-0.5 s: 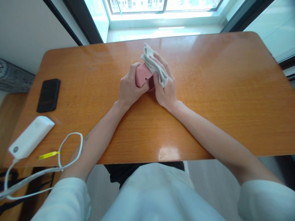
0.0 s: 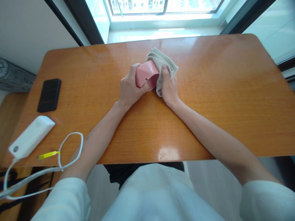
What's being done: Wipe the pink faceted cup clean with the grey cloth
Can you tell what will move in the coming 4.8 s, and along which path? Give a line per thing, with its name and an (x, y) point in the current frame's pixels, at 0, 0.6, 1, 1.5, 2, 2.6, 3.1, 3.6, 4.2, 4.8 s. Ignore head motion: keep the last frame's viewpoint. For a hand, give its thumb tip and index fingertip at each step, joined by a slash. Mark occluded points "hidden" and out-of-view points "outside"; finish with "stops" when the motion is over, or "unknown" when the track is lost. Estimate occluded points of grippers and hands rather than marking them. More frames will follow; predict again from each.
pink faceted cup: (147, 75) (148, 75) (152, 76) (150, 79) (149, 78) (149, 77) (150, 76) (150, 74) (143, 80) (142, 80)
grey cloth: (164, 66) (164, 67) (166, 63) (157, 64) (150, 68) (155, 66) (165, 62) (167, 65) (150, 68) (148, 68)
left hand: (153, 81)/(142, 67) (150, 79)/(141, 67) (156, 88)/(148, 70) (156, 88)/(151, 74) (152, 85)/(145, 79) (155, 85)/(147, 74) (154, 86)/(146, 73) (153, 83)/(143, 73) (150, 84)/(142, 77) (152, 84)/(142, 78)
right hand: (161, 72)/(152, 59) (166, 67)/(155, 66) (167, 69)/(157, 55) (151, 80)/(147, 66) (147, 86)/(139, 73) (157, 79)/(149, 61) (168, 69)/(159, 61) (170, 66)/(157, 67) (146, 88)/(140, 69) (145, 85)/(138, 71)

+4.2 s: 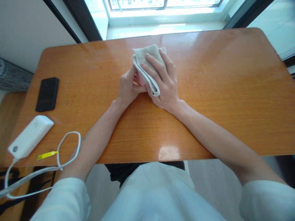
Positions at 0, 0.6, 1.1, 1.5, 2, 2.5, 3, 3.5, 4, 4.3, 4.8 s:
pink faceted cup: (142, 78) (141, 78) (146, 74) (148, 73) (149, 73) (149, 72) (149, 72) (144, 74) (145, 74) (145, 74) (150, 72)
grey cloth: (149, 65) (147, 65) (156, 61) (164, 60) (166, 61) (167, 63) (167, 63) (155, 62) (146, 68) (156, 62) (168, 64)
left hand: (150, 82)/(142, 75) (152, 82)/(142, 76) (154, 82)/(144, 69) (153, 82)/(143, 70) (152, 82)/(142, 70) (152, 82)/(143, 69) (152, 82)/(143, 68) (152, 82)/(142, 69) (147, 79)/(141, 78) (153, 81)/(143, 69) (153, 82)/(142, 69)
right hand: (146, 86)/(139, 66) (144, 83)/(137, 69) (158, 72)/(151, 52) (166, 62)/(155, 61) unknown

